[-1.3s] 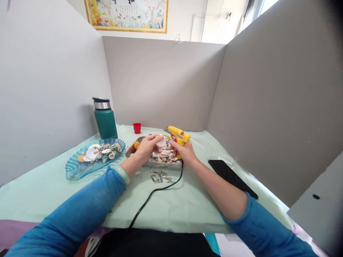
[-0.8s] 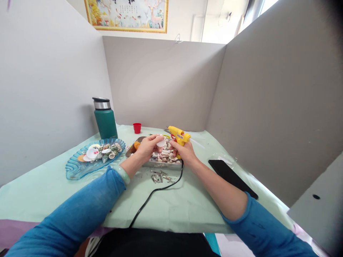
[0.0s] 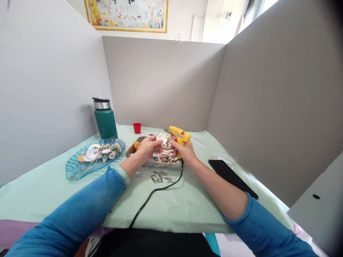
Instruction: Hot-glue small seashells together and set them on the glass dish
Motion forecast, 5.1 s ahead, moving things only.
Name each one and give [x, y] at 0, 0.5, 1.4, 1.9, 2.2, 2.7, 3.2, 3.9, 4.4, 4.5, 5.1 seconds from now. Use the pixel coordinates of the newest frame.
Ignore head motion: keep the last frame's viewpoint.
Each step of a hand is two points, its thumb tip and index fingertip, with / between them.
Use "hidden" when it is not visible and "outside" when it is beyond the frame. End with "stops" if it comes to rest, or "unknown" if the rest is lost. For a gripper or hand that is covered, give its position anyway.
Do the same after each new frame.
left hand: [166, 142]/[164, 140] [166, 144]/[166, 141] [169, 145]/[168, 143] [169, 146]/[167, 142] [168, 144]/[166, 141] [164, 138]/[161, 138] [165, 139]/[162, 140] [161, 136]/[159, 136] [160, 135]/[159, 136] [161, 135]/[159, 136] [164, 139]/[162, 139]

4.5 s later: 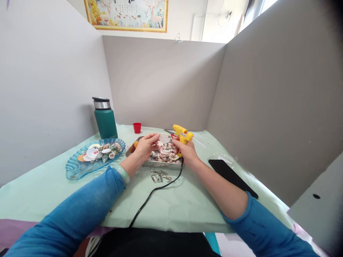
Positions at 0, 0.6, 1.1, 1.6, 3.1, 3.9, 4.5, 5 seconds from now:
round white seashell piece: [165, 138] [167, 142] [168, 143] [167, 140] [91, 152] stops
left hand: [161, 135]/[159, 135] [164, 139]/[162, 139] [165, 140]/[163, 140] [164, 137]/[160, 139] [120, 126]/[120, 126] [147, 157]/[149, 151] [162, 160]/[160, 159] [157, 155]/[162, 154]

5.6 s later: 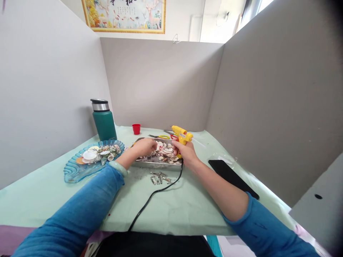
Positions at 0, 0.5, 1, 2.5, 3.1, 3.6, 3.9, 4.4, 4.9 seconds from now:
yellow hot glue gun: [183, 136] [182, 136] [182, 136] [179, 136] [178, 137] [181, 135] [186, 130] [180, 135] [175, 139]
small speckled seashell: hidden hidden hidden [165, 144] [156, 140] [149, 135] [148, 133] [153, 136] [155, 138]
left hand: [154, 150]/[155, 151] [149, 162]/[151, 163] [148, 162]/[149, 163] [166, 143]/[164, 144] [159, 139]/[156, 140] [150, 134]/[148, 135] [150, 132]/[148, 133] [155, 136]/[153, 137] [157, 138]/[154, 139]
right hand: [172, 141]/[174, 142] [172, 142]/[174, 143] [172, 142]/[174, 142] [169, 145]/[171, 142] [170, 140]/[170, 143] [174, 134]/[172, 142] [179, 129]/[176, 138] [174, 135]/[172, 143] [167, 142]/[167, 149]

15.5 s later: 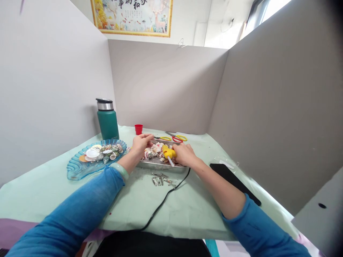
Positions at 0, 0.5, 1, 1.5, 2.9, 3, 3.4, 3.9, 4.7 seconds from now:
yellow hot glue gun: [169, 152] [182, 134] [182, 136] [180, 137] [179, 137] [183, 135] stops
small speckled seashell: [153, 136] [159, 138] [165, 141] [165, 142] [165, 142] [164, 141] [165, 142] stops
left hand: [156, 135]/[153, 136] [161, 138]/[158, 139] [166, 141]/[164, 141] [167, 141]/[165, 142] [167, 142]/[165, 143] [165, 141]/[164, 142] [166, 141]/[165, 142] [166, 141]/[165, 143] [168, 143]/[166, 144]
right hand: [175, 159]/[174, 153] [173, 142]/[174, 140] [170, 142]/[175, 140] [169, 142]/[173, 141] [169, 142]/[171, 142] [172, 139]/[174, 140] [173, 141]/[175, 141] [172, 142]/[174, 142] [171, 144]/[174, 142]

